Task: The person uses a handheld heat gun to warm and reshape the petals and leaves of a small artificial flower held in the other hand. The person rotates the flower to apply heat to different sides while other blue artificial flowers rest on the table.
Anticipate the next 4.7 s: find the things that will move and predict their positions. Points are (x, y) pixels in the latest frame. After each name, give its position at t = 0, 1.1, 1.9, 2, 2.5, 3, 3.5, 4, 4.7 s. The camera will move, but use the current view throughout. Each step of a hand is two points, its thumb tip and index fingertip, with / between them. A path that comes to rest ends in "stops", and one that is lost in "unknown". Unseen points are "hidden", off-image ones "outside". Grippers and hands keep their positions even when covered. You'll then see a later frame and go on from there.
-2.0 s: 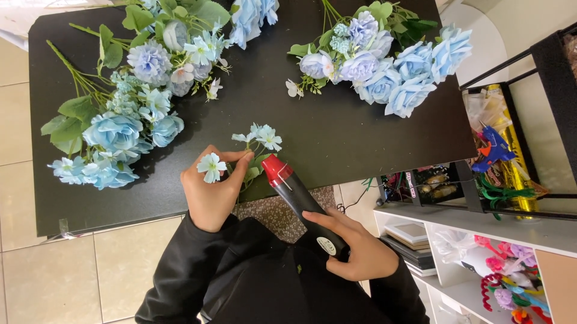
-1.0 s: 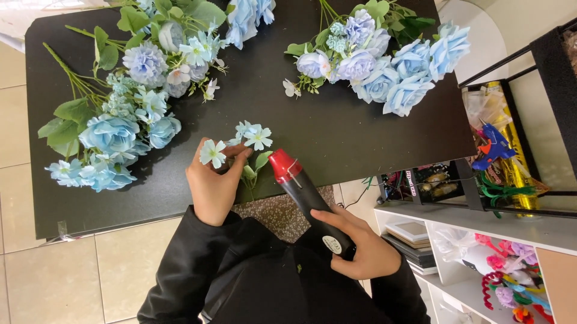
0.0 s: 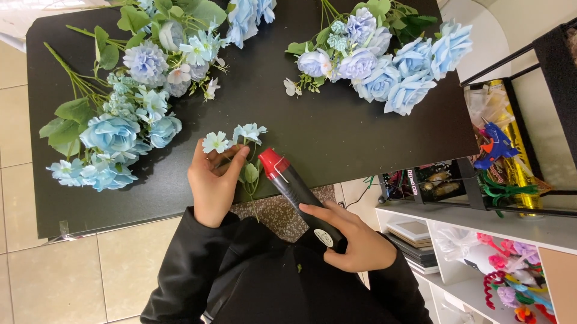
black heat gun with red nozzle: (301, 198) (319, 197) (298, 199) (298, 197) (306, 197) (313, 192) (307, 194) (293, 196) (290, 199)
small light-blue flower sprig with leaves: (241, 157) (239, 160) (239, 159) (238, 158) (238, 159) (235, 159) (232, 161) (227, 163) (228, 166)
left hand: (246, 152)/(231, 144) (231, 146)/(226, 146) (231, 144)/(225, 146) (230, 145)/(226, 146) (253, 159)/(226, 139) (245, 152)/(224, 139) (246, 153)/(223, 145) (241, 153)/(213, 153) (241, 151)/(214, 159)
right hand: (331, 248)/(301, 209) (341, 249)/(321, 209) (326, 248)/(298, 208) (327, 249)/(300, 208) (331, 247)/(305, 207) (335, 242)/(312, 201) (334, 244)/(307, 205) (317, 247)/(295, 212) (311, 249)/(291, 212)

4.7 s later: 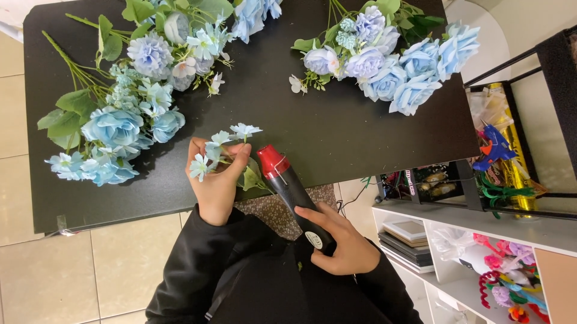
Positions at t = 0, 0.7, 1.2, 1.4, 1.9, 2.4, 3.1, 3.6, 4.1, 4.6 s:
black heat gun with red nozzle: (294, 197) (295, 196) (307, 189) (318, 187) (306, 196) (327, 185) (321, 188) (354, 179) (354, 176) (367, 171)
small light-blue flower sprig with leaves: (234, 163) (234, 163) (237, 164) (237, 165) (237, 165) (236, 167) (236, 162) (237, 136) (233, 127) (275, 120)
left hand: (247, 148)/(220, 155) (247, 149)/(223, 157) (251, 151)/(225, 159) (251, 151)/(228, 159) (250, 151)/(231, 156) (251, 156)/(226, 164) (249, 151)/(219, 168) (230, 130)/(206, 103) (264, 155)/(249, 169) (258, 156)/(259, 156)
right hand: (315, 247)/(296, 211) (317, 247)/(298, 211) (322, 242)/(308, 203) (327, 239)/(318, 204) (329, 248)/(307, 210) (336, 235)/(326, 196) (332, 239)/(322, 202) (347, 233)/(355, 193) (349, 230)/(357, 190) (356, 223)/(369, 182)

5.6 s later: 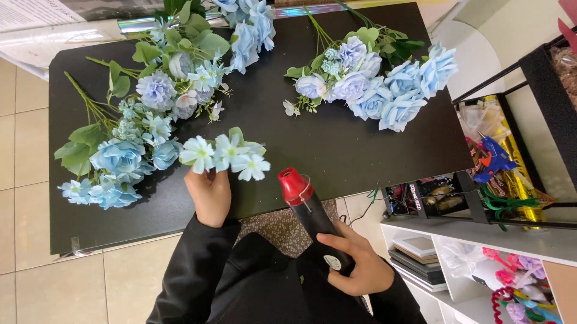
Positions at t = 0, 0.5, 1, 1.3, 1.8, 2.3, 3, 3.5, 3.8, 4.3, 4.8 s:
black heat gun with red nozzle: (314, 220) (301, 218) (331, 208) (314, 213) (308, 212) (304, 210) (313, 222) (321, 227) (344, 216) (305, 213) (339, 195)
small light-blue flower sprig with leaves: (225, 156) (230, 153) (222, 151) (235, 152) (245, 157) (250, 158) (243, 196) (251, 218) (269, 165) (239, 131) (212, 191)
left hand: (220, 159)/(221, 160) (238, 163)/(237, 162) (236, 170)/(237, 166) (257, 182)/(257, 181) (258, 192)/(260, 188) (261, 193)/(263, 190) (248, 210)/(260, 204) (254, 204)/(256, 211) (237, 174)/(244, 173) (240, 166)/(235, 160) (209, 180)/(211, 180)
right hand: (331, 265)/(318, 238) (310, 249)/(300, 237) (322, 244)/(329, 230) (321, 247)/(313, 236) (325, 241)/(310, 231) (321, 241)/(307, 232) (321, 244)/(315, 247) (320, 248)/(319, 255) (340, 239)/(340, 237) (318, 252)/(304, 227) (337, 242)/(334, 206)

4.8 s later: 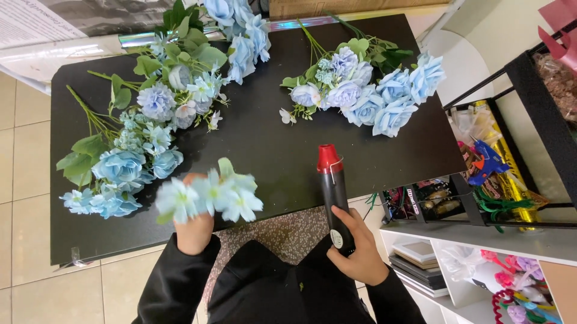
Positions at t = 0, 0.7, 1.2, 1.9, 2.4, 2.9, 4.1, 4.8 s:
black heat gun with red nozzle: (335, 198) (298, 218) (297, 217) (310, 208) (298, 209) (303, 207) (310, 214) (301, 218)
small light-blue flower sprig with leaves: (210, 196) (222, 146) (226, 148) (236, 146) (250, 155) (249, 156) (247, 154) (216, 152)
left hand: (207, 185)/(209, 185) (234, 186)/(223, 186) (236, 186)/(225, 189) (226, 176)/(221, 177) (230, 177)/(227, 182) (232, 179)/(229, 184) (231, 176)/(222, 178) (240, 197)/(241, 182)
right hand: (334, 244)/(331, 209) (322, 251)/(300, 235) (321, 249)/(299, 235) (326, 250)/(308, 224) (324, 255)/(297, 221) (332, 253)/(300, 214) (340, 257)/(311, 227) (330, 251)/(305, 235)

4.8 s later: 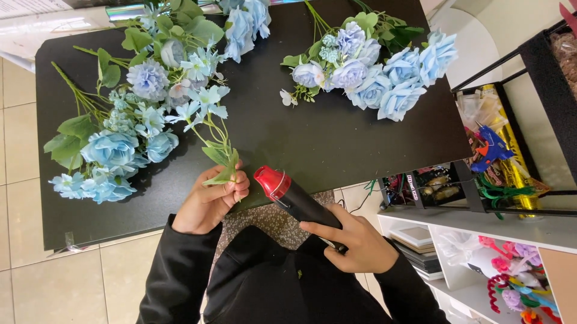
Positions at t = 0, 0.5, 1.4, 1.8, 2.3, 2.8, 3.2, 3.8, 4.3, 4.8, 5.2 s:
black heat gun with red nozzle: (302, 207) (302, 204) (307, 203) (312, 199) (305, 199) (306, 199) (307, 197) (353, 181) (316, 192) (315, 191) (341, 185)
small light-blue flower sprig with leaves: (214, 138) (215, 139) (211, 137) (214, 125) (224, 131) (225, 133) (226, 133) (258, 142) (262, 125) (247, 114) (263, 117)
left hand: (239, 185)/(240, 170) (239, 187)/(238, 180) (233, 183)/(234, 176) (231, 173)/(235, 177) (235, 182)/(238, 183) (234, 183)/(237, 183) (234, 184)/(236, 185) (238, 174)/(237, 167) (245, 164)/(238, 158) (233, 155)/(235, 152) (243, 150)/(237, 146)
right hand: (331, 240)/(306, 225) (332, 236)/(307, 222) (341, 236)/(312, 224) (344, 234)/(317, 221) (344, 233)/(310, 225) (344, 233)/(310, 226) (344, 232)/(310, 224) (373, 221)/(350, 204) (351, 232)/(318, 214) (352, 232)/(317, 214) (364, 232)/(339, 204)

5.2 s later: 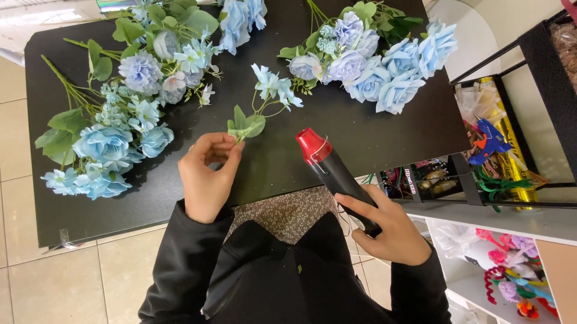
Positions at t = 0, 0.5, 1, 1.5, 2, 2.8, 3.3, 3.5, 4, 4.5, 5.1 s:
black heat gun with red nozzle: (339, 180) (356, 165) (389, 162) (361, 173) (345, 177) (340, 180) (319, 193) (311, 191) (306, 186) (302, 184) (300, 183)
small light-blue flower sprig with leaves: (260, 111) (264, 118) (288, 147) (274, 138) (260, 128) (269, 127) (271, 124) (249, 113) stops
left hand: (239, 145)/(233, 141) (244, 149)/(238, 150) (254, 160)/(255, 154) (251, 155)/(244, 152) (234, 154)/(249, 150) (248, 156)/(245, 148) (242, 152)/(226, 147) (240, 149)/(225, 151) (238, 152)/(227, 162) (240, 155)/(231, 170) (240, 155)/(230, 171)
right hand: (363, 226)/(337, 199) (367, 218)/(355, 182) (379, 213)/(390, 170) (363, 220)/(359, 187) (355, 221)/(343, 190) (352, 224)/(338, 192) (343, 237)/(320, 206) (339, 235)/(312, 203) (336, 232)/(303, 197) stops

